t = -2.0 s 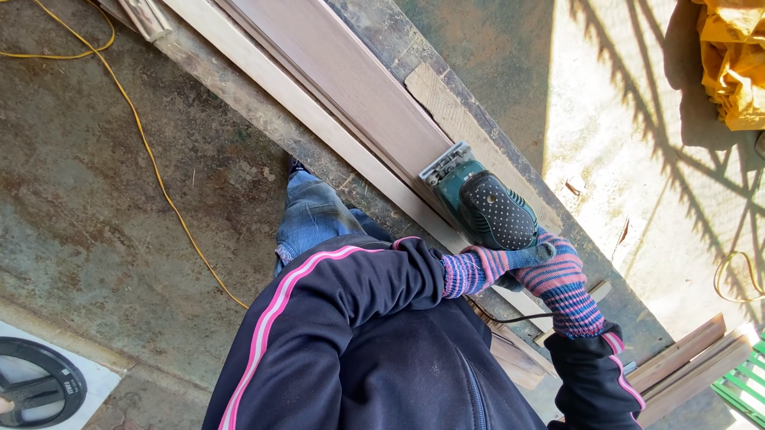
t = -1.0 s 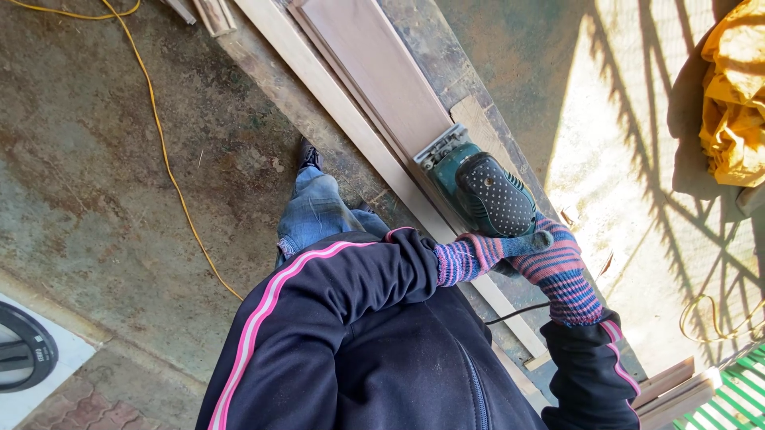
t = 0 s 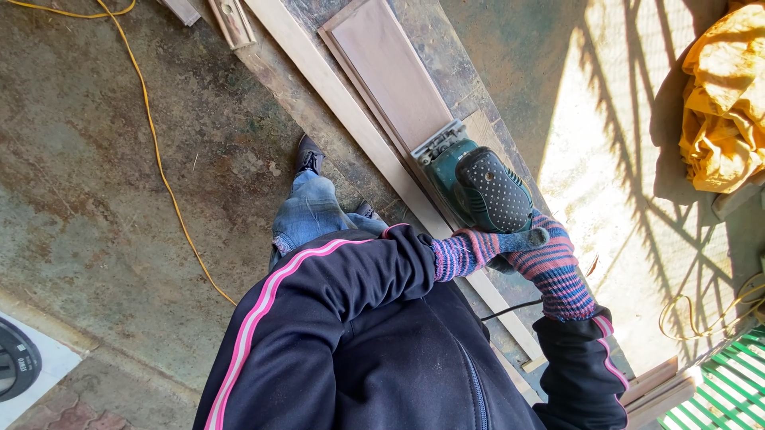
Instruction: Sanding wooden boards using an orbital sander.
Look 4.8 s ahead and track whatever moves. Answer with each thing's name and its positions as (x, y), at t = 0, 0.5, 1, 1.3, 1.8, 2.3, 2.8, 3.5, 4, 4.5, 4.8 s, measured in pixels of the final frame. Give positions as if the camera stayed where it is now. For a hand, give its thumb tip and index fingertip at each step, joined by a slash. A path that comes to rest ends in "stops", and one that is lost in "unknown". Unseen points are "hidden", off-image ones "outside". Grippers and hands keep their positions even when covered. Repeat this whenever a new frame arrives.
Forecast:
teal and black orbital sander: (478, 182) (480, 178) (479, 171) (479, 166) (473, 154) (466, 144) (453, 118) (429, 82) (389, 21) (420, 27) (492, 156)
left hand: (539, 241)/(534, 249) (499, 219)/(502, 228) (527, 229)/(528, 236) (540, 222)/(541, 228) (537, 211)/(535, 218) (526, 201)/(531, 201) (517, 174)/(519, 171) (487, 137)/(496, 136) (446, 87)/(457, 66) (482, 92)/(495, 74) (539, 215)/(545, 180)
right hand: (501, 254)/(514, 229) (503, 246)/(519, 226) (501, 239)/(520, 221) (501, 234)/(518, 214) (493, 222)/(508, 199) (488, 214)/(505, 190) (476, 189)/(488, 161) (449, 154)/(461, 118) (425, 87)/(440, 49) (447, 79)/(472, 37) (529, 218)/(543, 200)

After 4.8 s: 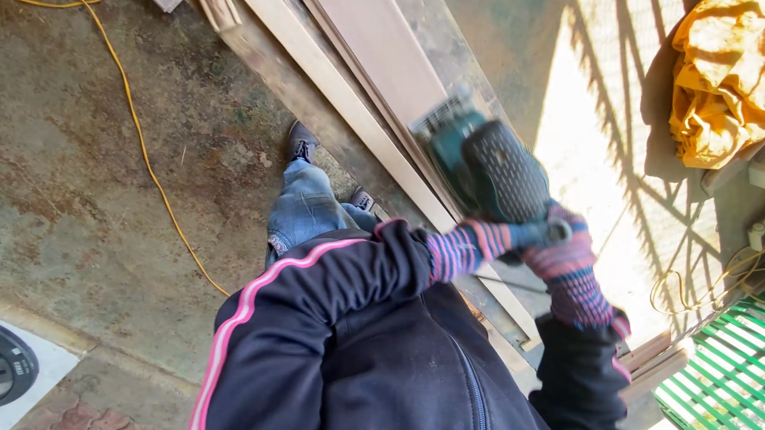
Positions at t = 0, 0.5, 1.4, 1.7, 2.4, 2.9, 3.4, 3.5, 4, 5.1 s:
teal and black orbital sander: (488, 165) (506, 224) (491, 210) (482, 199) (465, 181) (465, 177) (465, 167) (460, 159) (450, 117) (487, 183)
left hand: (535, 226)/(541, 190) (572, 286)/(558, 285) (525, 248)/(520, 255) (481, 241)/(483, 247) (470, 232)/(473, 235) (535, 232)/(528, 232) (531, 226)/(524, 224) (526, 221)/(524, 218) (517, 184)/(518, 180) (543, 235)/(546, 236)
right hand: (526, 228)/(540, 208) (523, 281)/(536, 264) (512, 273)/(530, 251) (508, 268)/(523, 245) (493, 250)/(509, 226) (490, 245)/(502, 217) (485, 236)/(497, 206) (482, 230)/(494, 201) (479, 185)/(491, 157) (518, 254)/(534, 231)

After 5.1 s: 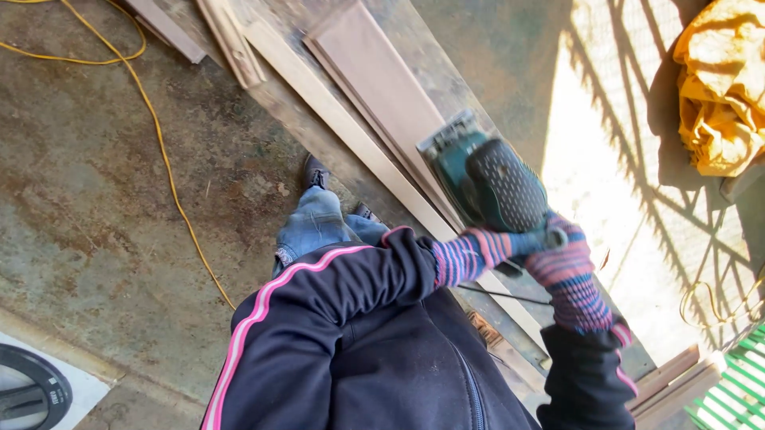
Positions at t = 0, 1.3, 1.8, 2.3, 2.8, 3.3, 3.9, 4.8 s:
teal and black orbital sander: (489, 179) (478, 210) (465, 180) (456, 155) (452, 130) (403, 54) (481, 234) (503, 279)
left hand: (545, 222)/(551, 227) (515, 256)/(514, 257) (500, 226)/(494, 230) (491, 201)/(486, 205) (490, 177)/(485, 182) (422, 95)/(435, 105) (489, 291)/(489, 288) (557, 337)/(546, 339)
right hand: (526, 248)/(540, 224) (491, 268)/(492, 252) (487, 243)/(494, 222) (476, 221)/(484, 206) (472, 198)/(482, 184) (425, 126)/(428, 119) (493, 299)/(493, 280) (517, 337)/(528, 323)

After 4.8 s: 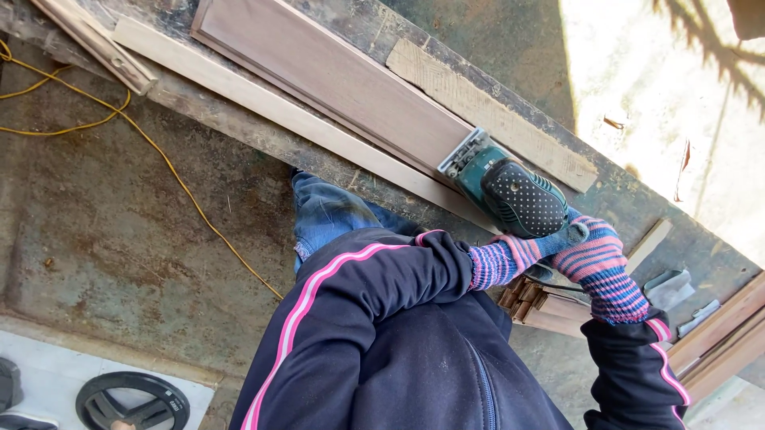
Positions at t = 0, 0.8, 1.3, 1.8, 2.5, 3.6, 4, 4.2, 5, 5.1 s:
teal and black orbital sander: (509, 191) (465, 165) (451, 150) (433, 132) (393, 66) (367, 20) (531, 168) (531, 181) (491, 168) (486, 164)
left hand: (579, 234)/(580, 241) (538, 204)/(549, 210) (519, 179)/(536, 193) (504, 164)/(522, 168) (465, 103)/(481, 94) (413, 99)/(430, 82) (515, 160)/(529, 155) (567, 198)/(578, 196) (563, 201)/(574, 214) (562, 196)/(571, 209)
right hand: (554, 252)/(564, 231) (512, 217)/(524, 199) (484, 204)/(502, 185) (459, 191)/(469, 155) (420, 125)/(431, 91) (429, 104)/(456, 58) (571, 220)/(576, 212) (585, 228)/(582, 225) (541, 208)/(547, 202) (534, 214)/(543, 203)

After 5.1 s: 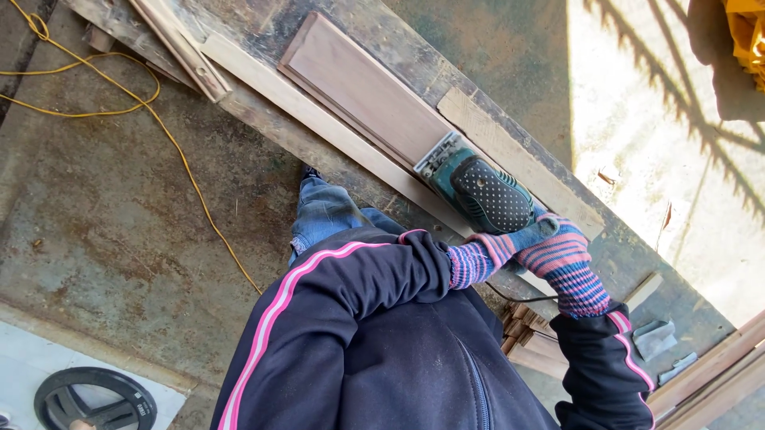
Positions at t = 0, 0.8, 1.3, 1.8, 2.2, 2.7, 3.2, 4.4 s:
teal and black orbital sander: (480, 189) (465, 176) (450, 148) (441, 111) (437, 96) (391, 72) (374, 111) (542, 235)
left hand: (546, 228)/(551, 241) (525, 214)/(541, 220) (513, 185)/(521, 201) (488, 138)/(503, 147) (462, 116)/(480, 116) (437, 117)/(455, 111) (422, 177)/(435, 166) (610, 287)/(605, 293)
right hand: (521, 241)/(529, 232) (519, 219)/(528, 214) (483, 210)/(493, 181) (477, 174)/(491, 142) (466, 162)/(481, 128) (432, 131)/(444, 100) (415, 182)/(426, 161) (588, 312)/(596, 301)

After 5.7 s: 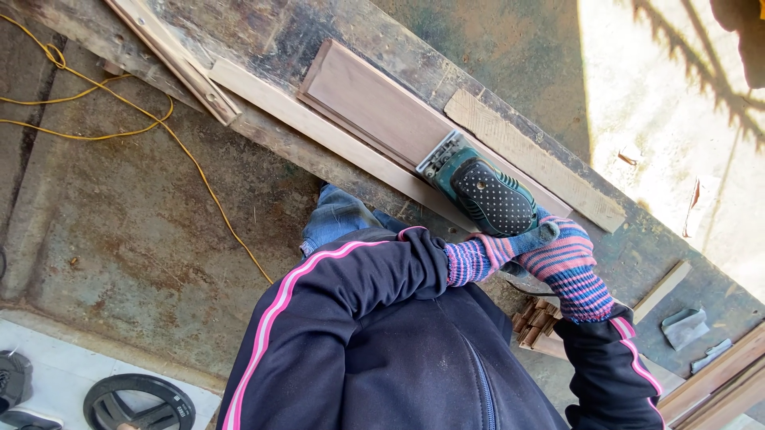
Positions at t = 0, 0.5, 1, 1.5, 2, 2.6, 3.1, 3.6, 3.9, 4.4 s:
teal and black orbital sander: (483, 190) (466, 179) (454, 164) (427, 153) (370, 127) (356, 86) (375, 126) (489, 232) (515, 244) (504, 242)
left hand: (551, 233)/(556, 238) (540, 222)/(549, 225) (519, 208)/(532, 208) (492, 196)/(506, 190) (368, 179)/(397, 188) (327, 116)/(341, 119) (371, 171)/(386, 153) (536, 288)/(534, 274) (570, 288)/(567, 295) (572, 329)/(546, 304)
right hand: (517, 245)/(527, 229) (509, 236)/(516, 219) (499, 227)/(510, 208) (465, 210)/(479, 193) (408, 170)/(416, 168) (434, 146)/(454, 160) (406, 179)/(412, 173) (510, 281)/(511, 283) (544, 286)/(550, 282) (528, 285)/(536, 266)

